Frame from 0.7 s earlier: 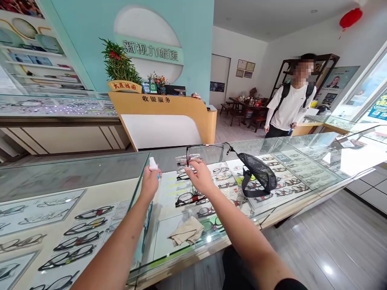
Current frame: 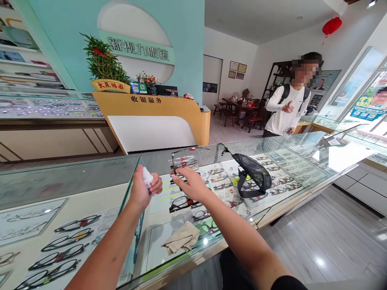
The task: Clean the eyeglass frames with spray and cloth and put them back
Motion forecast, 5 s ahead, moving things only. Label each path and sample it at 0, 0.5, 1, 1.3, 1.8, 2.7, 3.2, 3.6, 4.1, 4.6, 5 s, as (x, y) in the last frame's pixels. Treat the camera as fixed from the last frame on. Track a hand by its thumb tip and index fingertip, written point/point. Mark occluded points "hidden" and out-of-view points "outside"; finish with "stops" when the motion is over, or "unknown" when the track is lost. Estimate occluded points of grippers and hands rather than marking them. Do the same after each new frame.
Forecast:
black-framed eyeglasses with red tag: (177, 163) (175, 173) (168, 180) (177, 174) (182, 165) (200, 158) (222, 183) (217, 209) (202, 232) (194, 247) (187, 254)
small white spray bottle: (148, 179) (154, 180) (160, 180) (164, 180) (170, 181) (146, 172) stops
beige cleaning cloth: (183, 237) (183, 237) (183, 237) (183, 237) (183, 237) (183, 237) (186, 234) (165, 235) (156, 254) (159, 254) (160, 252)
left hand: (144, 162)/(152, 185) (145, 164)/(154, 187) (157, 167)/(160, 190) (162, 168)/(163, 191) (167, 170)/(168, 190) (149, 178)/(134, 171) (189, 241)/(192, 229) (173, 228)/(168, 235) (161, 248)/(164, 244) (152, 236)/(149, 236) (151, 239)/(152, 231)
right hand: (174, 176)/(171, 174) (172, 179)/(169, 184) (168, 182)/(164, 193) (176, 172)/(170, 182) (183, 165)/(175, 171) (200, 160)/(193, 163) (223, 187)/(213, 192) (218, 213)/(207, 218) (201, 239)/(192, 245) (192, 260)/(183, 265) (188, 262)/(179, 269)

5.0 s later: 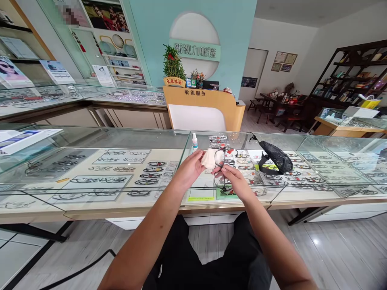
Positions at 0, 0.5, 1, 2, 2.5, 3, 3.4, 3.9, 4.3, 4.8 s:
black-framed eyeglasses with red tag: (220, 168) (217, 165) (216, 148) (217, 136) (216, 137) (215, 139) (215, 138) (215, 138) (217, 138) (218, 135)
beige cleaning cloth: (209, 160) (211, 157) (213, 139) (212, 130) (210, 131) (209, 132) (211, 130) (211, 130) (211, 130) (207, 132)
left hand: (207, 151)/(205, 154) (216, 150)/(213, 156) (217, 133)/(215, 142) (216, 130)/(213, 134) (211, 128)/(210, 134) (212, 126)/(210, 136) (216, 129)/(213, 134) (217, 130)/(214, 133) (215, 129)/(212, 134) (208, 124)/(210, 132)
right hand: (221, 168)/(215, 175) (216, 163)/(211, 172) (215, 146)/(211, 153) (217, 135)/(213, 143) (216, 136)/(212, 144) (214, 138)/(210, 146) (214, 137)/(211, 145) (215, 136)/(211, 144) (215, 136)/(212, 144) (220, 132)/(215, 141)

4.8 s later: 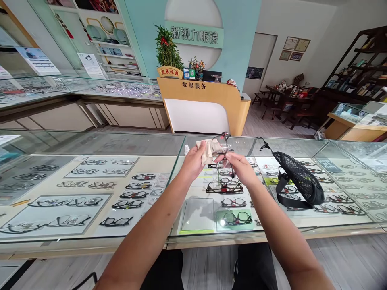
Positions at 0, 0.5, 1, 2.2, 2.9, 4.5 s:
black-framed eyeglasses with red tag: (223, 155) (229, 148) (226, 149) (226, 149) (221, 145) (226, 148)
beige cleaning cloth: (205, 151) (220, 164) (220, 163) (218, 160) (214, 156) (216, 160)
black mesh waist bag: (299, 178) (299, 178) (299, 178) (299, 178) (305, 178) (353, 191)
left hand: (206, 139)/(209, 147) (224, 155)/(226, 163) (231, 160)/(223, 165) (224, 153)/(222, 159) (220, 148)/(217, 155) (227, 160)/(224, 159)
right hand: (225, 153)/(217, 163) (232, 149)/(221, 153) (228, 151)/(216, 154) (226, 152)/(216, 153) (282, 165)/(279, 156) (227, 149)/(221, 152)

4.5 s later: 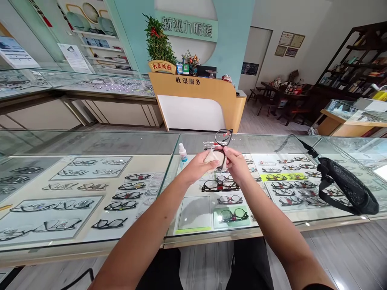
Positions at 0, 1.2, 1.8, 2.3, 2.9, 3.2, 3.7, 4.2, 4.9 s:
black-framed eyeglasses with red tag: (222, 147) (246, 182) (253, 233) (234, 113) (218, 92) (217, 91) (217, 91) (218, 92) (207, 112)
beige cleaning cloth: (212, 159) (149, 200) (110, 289) hidden hidden hidden hidden hidden (148, 193)
left hand: (223, 159)/(220, 158) (163, 193)/(150, 188) (237, 249)/(221, 181) (222, 120)/(204, 97) (208, 99)/(189, 82) (208, 101)/(184, 75) (205, 103)/(186, 76) (206, 105)/(189, 79) (156, 192)/(151, 182)
right hand: (223, 147)/(217, 150) (257, 178)/(241, 182) (269, 249)/(250, 245) (271, 120)/(255, 121) (233, 101)/(248, 87) (234, 105)/(247, 85) (235, 105)/(248, 84) (232, 106)/(249, 84) (214, 128)/(221, 97)

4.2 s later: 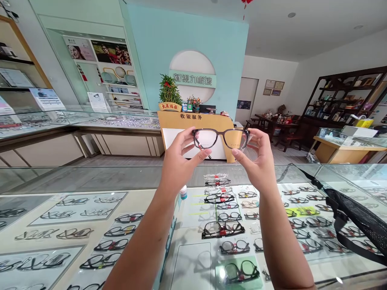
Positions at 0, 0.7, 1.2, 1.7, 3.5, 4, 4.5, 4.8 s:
black-framed eyeglasses with red tag: (220, 139) (212, 159) (204, 165) (195, 168) (196, 173) (223, 155) (233, 144) (229, 145)
beige cleaning cloth: hidden (144, 242) (132, 234) (151, 194) (144, 212) (120, 228) stops
left hand: (210, 149)/(196, 129) (152, 241)/(147, 228) (136, 225)/(135, 224) (139, 183)/(142, 189) (138, 207)/(138, 202) (163, 146)/(155, 137) (214, 158)/(207, 132) (216, 156)/(201, 133)
right hand: (232, 149)/(245, 132) (218, 173)/(223, 146) (209, 184)/(217, 152) (196, 182)/(196, 168) (200, 190)/(205, 164) (231, 173)/(239, 145) (243, 159)/(251, 136) (243, 161)/(248, 136)

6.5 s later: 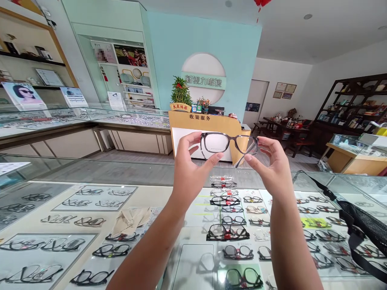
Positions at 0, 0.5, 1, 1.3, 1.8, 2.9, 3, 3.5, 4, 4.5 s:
black-framed eyeglasses with red tag: (230, 143) (231, 142) (231, 143) (230, 143) (230, 144) (229, 143) (229, 143) (227, 144) (222, 162) (217, 187)
left hand: (222, 152)/(202, 135) (219, 150)/(204, 133) (219, 153)/(203, 134) (220, 154)/(203, 133) (220, 154)/(204, 136) (219, 153)/(204, 137) (218, 153)/(205, 137) (219, 153)/(201, 135) (215, 172)/(198, 152) (213, 196)/(199, 179)
right hand: (244, 156)/(256, 140) (245, 155)/(257, 138) (246, 155)/(257, 137) (246, 155)/(255, 138) (246, 155)/(254, 137) (245, 154)/(253, 137) (245, 153)/(254, 137) (244, 155)/(253, 137) (263, 163)/(259, 160) (247, 190)/(244, 182)

